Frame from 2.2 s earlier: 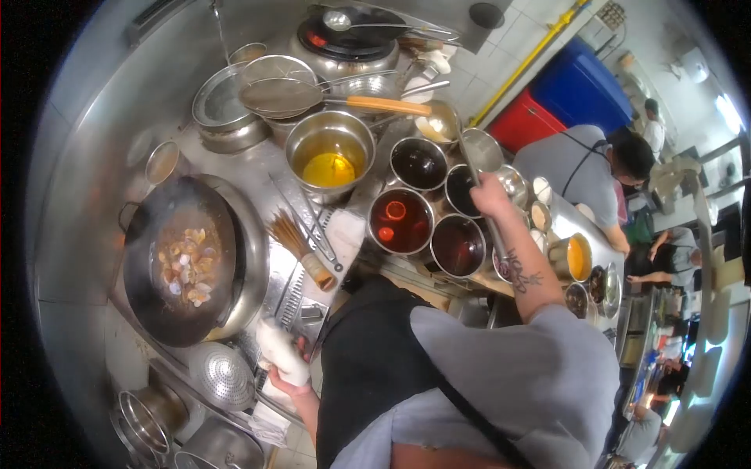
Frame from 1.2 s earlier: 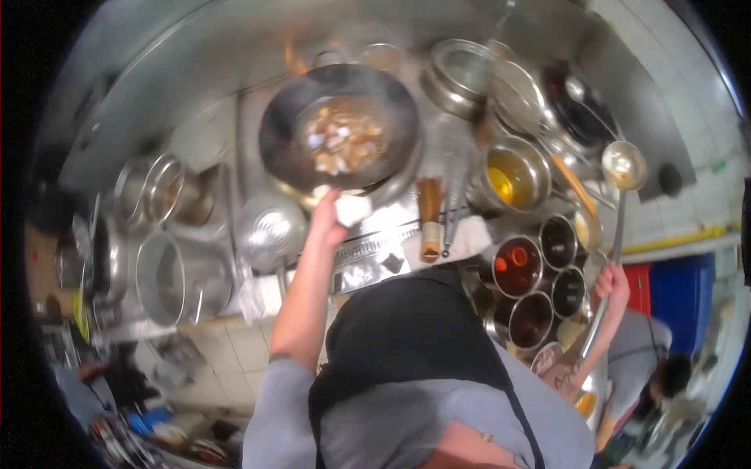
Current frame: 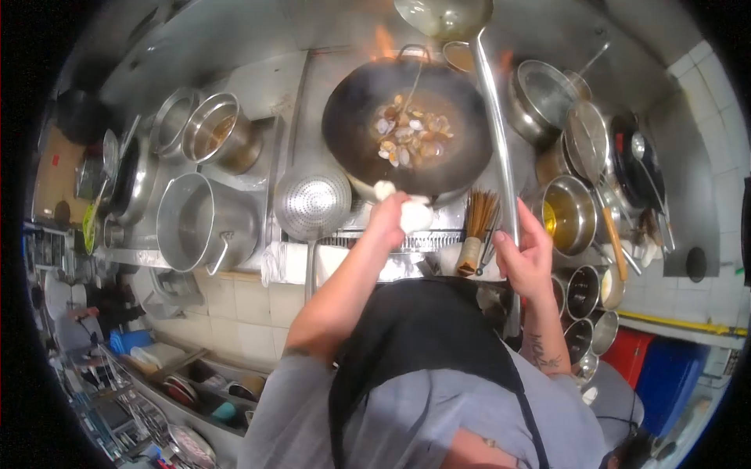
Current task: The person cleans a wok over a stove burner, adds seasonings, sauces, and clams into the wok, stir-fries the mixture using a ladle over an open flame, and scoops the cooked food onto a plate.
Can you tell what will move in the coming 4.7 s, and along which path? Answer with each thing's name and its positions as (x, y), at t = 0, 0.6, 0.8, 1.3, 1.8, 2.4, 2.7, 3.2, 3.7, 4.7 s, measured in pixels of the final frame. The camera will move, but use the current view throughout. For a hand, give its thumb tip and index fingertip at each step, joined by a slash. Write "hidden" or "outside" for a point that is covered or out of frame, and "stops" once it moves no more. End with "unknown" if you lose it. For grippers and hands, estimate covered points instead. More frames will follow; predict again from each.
black wok: (406, 129) (408, 154) (412, 166) (414, 161) (418, 153) (411, 124) (410, 127) (408, 174) (420, 153) (416, 144)
long steel ladle: (493, 111) (497, 137) (505, 168) (460, 188) (471, 197) (460, 168) (463, 177) (460, 191) (459, 189) (453, 186)
white cloth: (410, 212) (410, 262) (419, 257) (419, 248) (426, 228) (407, 205) (417, 201) (411, 255) (414, 247) (413, 243)
batch of clams: (411, 134) (415, 136) (413, 154) (406, 144) (418, 156) (402, 128) (407, 125) (384, 139) (424, 117) (416, 114)
left hand: (404, 195)/(412, 197) (406, 245)/(411, 238) (415, 241)/(422, 237) (415, 234)/(419, 232) (419, 208)/(428, 209) (405, 179)/(411, 183) (411, 183)/(419, 187) (405, 239)/(411, 238) (411, 231)/(422, 229) (407, 226)/(418, 226)
right hand: (499, 236)/(510, 196) (496, 225)/(508, 190) (503, 254)/(512, 219) (498, 263)/(495, 234) (522, 254)/(512, 223) (480, 245)/(486, 232) (502, 246)/(504, 225) (486, 248)/(487, 228) stops

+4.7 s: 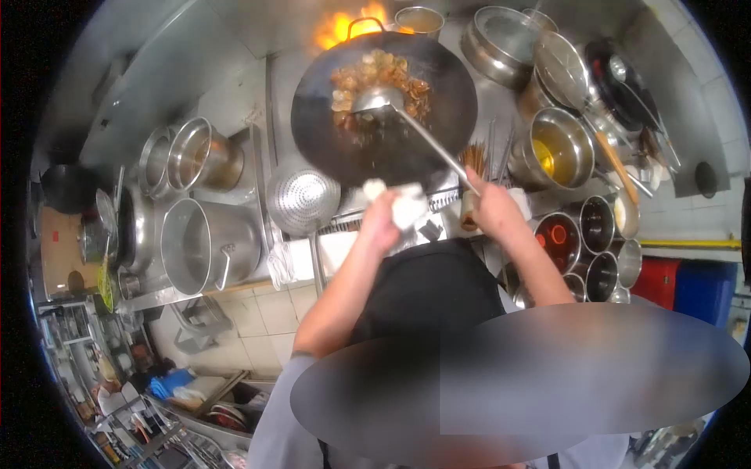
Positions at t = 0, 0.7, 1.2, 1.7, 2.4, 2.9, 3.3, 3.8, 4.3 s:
black wok: (384, 110) (393, 131) (397, 136) (386, 134) (373, 120) (384, 105) (386, 110) (383, 123) (379, 121)
long steel ladle: (428, 140) (463, 157) (469, 151) (472, 164) (450, 137) (434, 135) (468, 145) (464, 147) (456, 148)
white cloth: (406, 208) (405, 232) (407, 232) (416, 224) (415, 194) (410, 204) (409, 190) (409, 209) (362, 232)
batch of clams: (375, 82) (388, 97) (393, 99) (381, 113) (373, 111) (369, 84) (377, 105) (367, 121) (382, 105)
left hand: (395, 192)/(406, 190) (399, 217)/(402, 209) (394, 215)/(398, 208) (398, 204)/(409, 203) (398, 174)/(408, 176) (401, 190)/(406, 187) (392, 168)/(403, 169) (391, 191)/(399, 190) (371, 235)/(354, 213)
right hand: (482, 199)/(472, 172) (523, 202)/(510, 178) (527, 190)/(507, 167) (547, 202)/(531, 175) (525, 182)/(513, 154) (486, 198)/(477, 167) (517, 177)/(509, 157) (485, 201)/(481, 191) (471, 164)/(465, 172)

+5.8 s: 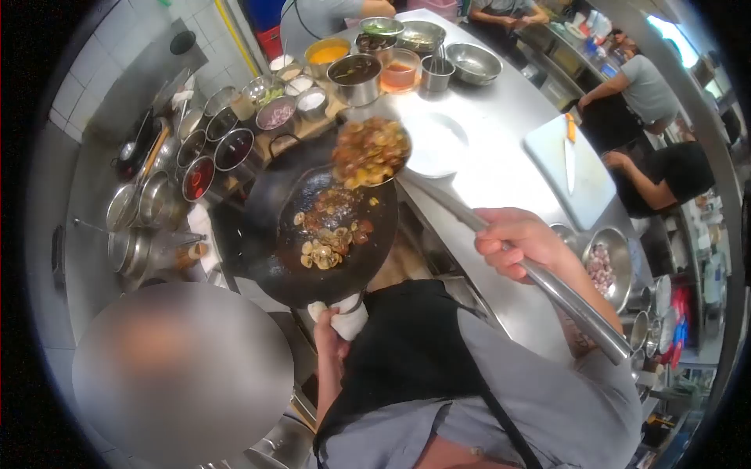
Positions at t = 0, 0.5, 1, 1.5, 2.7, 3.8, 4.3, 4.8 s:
black wok: (317, 220) (322, 209) (329, 201) (359, 184) (379, 172) (372, 171) (385, 168) (376, 168)
long steel ladle: (444, 199) (484, 205) (495, 226) (515, 191) (532, 183) (526, 181) (439, 203) (503, 178)
white cloth: (346, 318) (323, 313) (326, 315) (359, 300) (382, 282) (376, 284) (382, 280) (382, 281)
batch of clams: (367, 152) (455, 146) (472, 168) (503, 172) stops
left hand: (333, 308)/(338, 301) (314, 300)/(318, 293) (317, 301)/(321, 295) (348, 289)/(347, 280) (374, 267)/(368, 257) (365, 266)/(358, 254) (373, 265)/(365, 253) (372, 267)/(361, 254)
right hand: (486, 231)/(486, 237) (488, 218)/(494, 224) (495, 269)/(503, 245) (522, 263)/(529, 237) (588, 213)/(577, 199) (578, 213)/(569, 199) (488, 230)/(476, 216) (552, 210)/(542, 196)

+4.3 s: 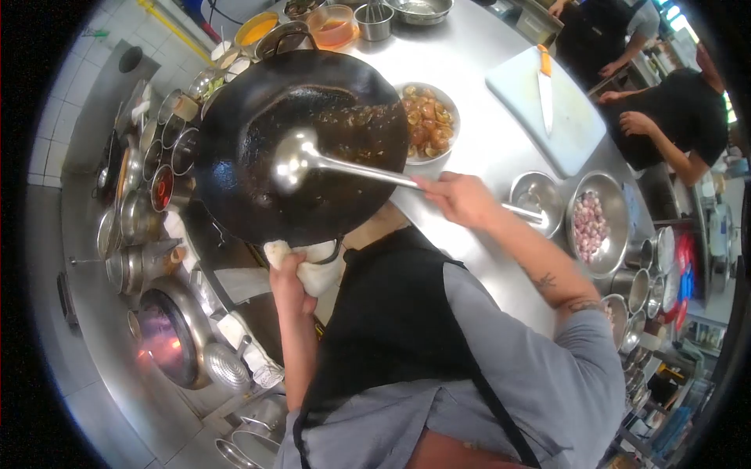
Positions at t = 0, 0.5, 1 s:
black wok: (300, 148) (292, 149) (285, 143)
long steel ladle: (370, 172) (449, 130) (473, 135)
left hand: (301, 256)/(297, 242) (302, 257)/(294, 242) (287, 249)/(281, 236)
right hand: (433, 196)/(417, 182) (517, 164)/(501, 147) (533, 170)/(519, 151)

